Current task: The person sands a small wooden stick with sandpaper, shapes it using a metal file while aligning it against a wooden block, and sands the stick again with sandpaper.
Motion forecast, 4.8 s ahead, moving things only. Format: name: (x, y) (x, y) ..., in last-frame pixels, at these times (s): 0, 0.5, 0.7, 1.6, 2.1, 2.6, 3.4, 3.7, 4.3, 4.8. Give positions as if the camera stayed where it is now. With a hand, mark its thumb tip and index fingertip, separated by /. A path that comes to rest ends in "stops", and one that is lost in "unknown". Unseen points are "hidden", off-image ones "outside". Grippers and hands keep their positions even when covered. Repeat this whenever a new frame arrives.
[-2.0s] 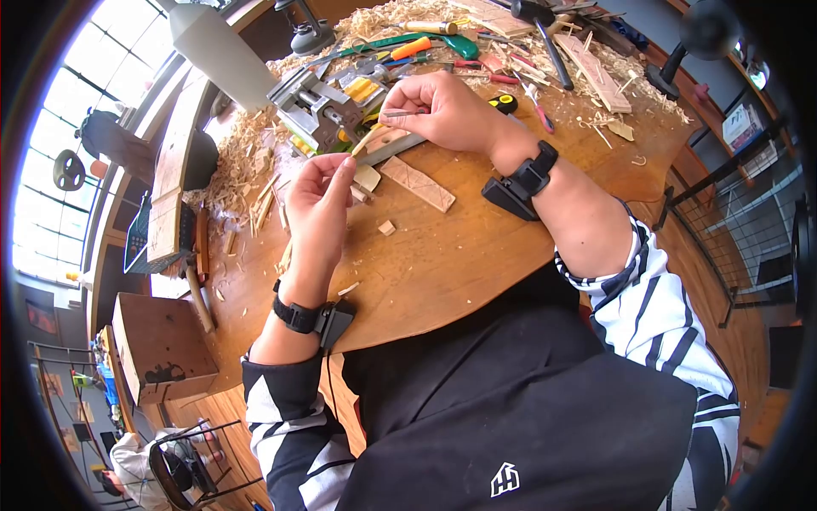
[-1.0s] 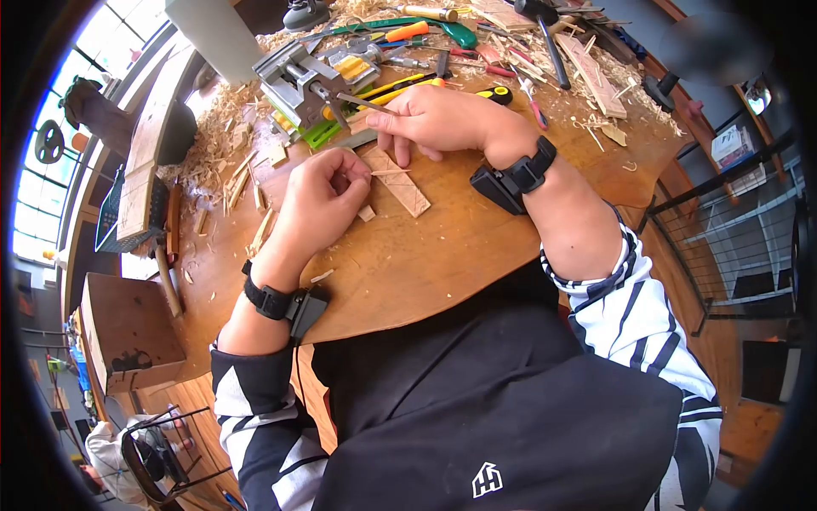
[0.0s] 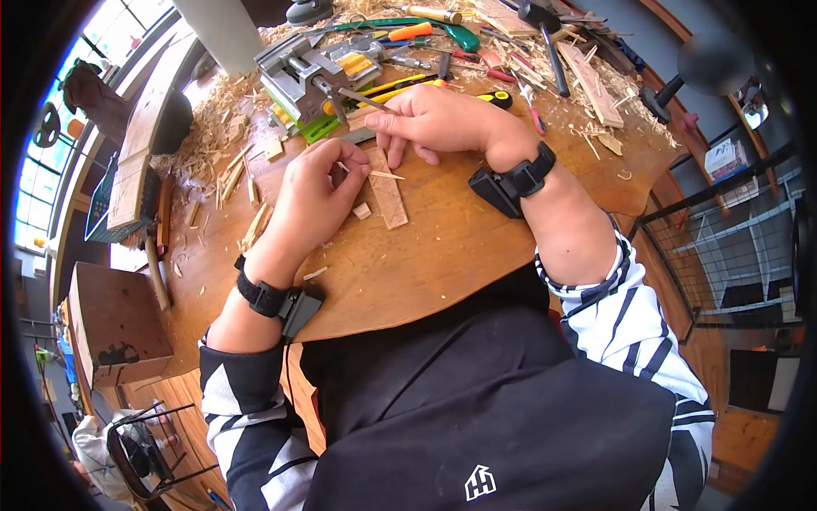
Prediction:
slim metal needle file: (366, 101) (380, 110) (410, 152) (411, 175) (410, 171) (402, 171) (410, 171) stops
right hand: (367, 123)/(389, 147) (406, 118)/(425, 140) (442, 161)/(456, 178) (437, 173)/(441, 169) (432, 170)/(441, 174) (422, 170)/(435, 175) (432, 171)/(444, 176) stops

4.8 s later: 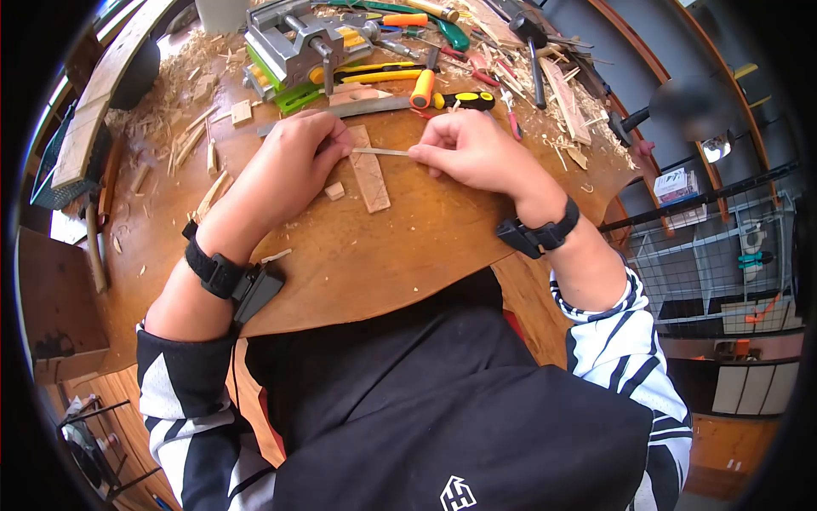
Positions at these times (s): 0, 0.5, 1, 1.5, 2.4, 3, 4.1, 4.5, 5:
slim metal needle file: (391, 152) (396, 150) (387, 150) (396, 149) (407, 140) (407, 144) (397, 142) stops
left hand: (343, 144)/(337, 143) (343, 143)/(338, 141) (349, 143)/(343, 141) (351, 146)/(345, 141) (354, 142)/(352, 137) stops
right hand: (412, 152)/(427, 160) (416, 150)/(431, 159) (408, 150)/(426, 157) (421, 151)/(436, 157) (431, 144)/(444, 153) (432, 147)/(447, 154) (419, 144)/(437, 151) stops

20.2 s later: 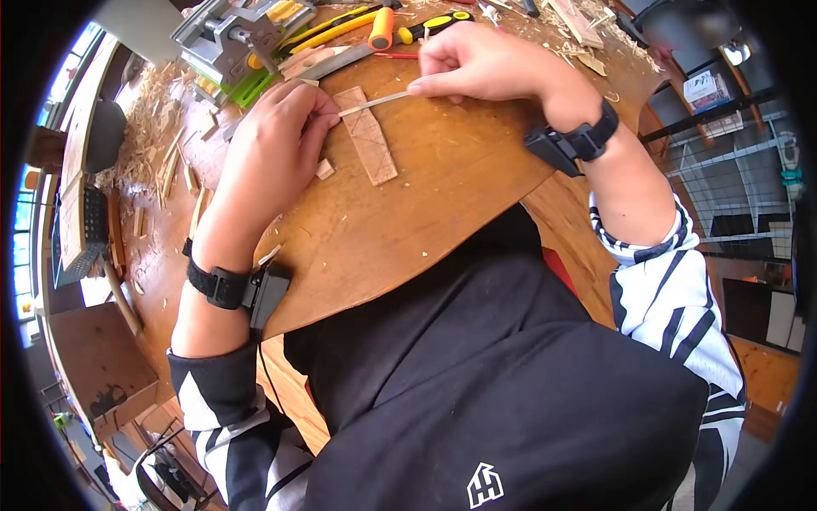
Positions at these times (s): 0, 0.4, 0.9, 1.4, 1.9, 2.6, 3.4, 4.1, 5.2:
small thin wooden stick: (346, 112) (345, 113) (346, 114) (339, 116) (338, 105) (310, 130) (313, 128) (316, 133) (310, 134)
slim metal needle file: (388, 98) (385, 99) (374, 105) (377, 104) (362, 132) (319, 73) (327, 117) (355, 114) (355, 122)
flat rectangular wooden block: (365, 135) (365, 135) (365, 135) (365, 135) (363, 138) (326, 135) stops
left hand: (325, 117)/(321, 113) (326, 118)/(322, 114) (326, 117)/(321, 115) (317, 122)/(313, 119) (310, 116)/(309, 110) (287, 144)/(283, 137) (294, 143)/(289, 127) (298, 149)/(297, 133) (288, 154)/(288, 141)
right hand: (410, 94)/(440, 93) (404, 94)/(437, 92) (398, 97)/(431, 94) (404, 98)/(434, 95) (374, 177)/(399, 119) (351, 66)/(358, 63) (366, 125)/(364, 100) (390, 97)/(398, 92) (391, 106)/(403, 96)

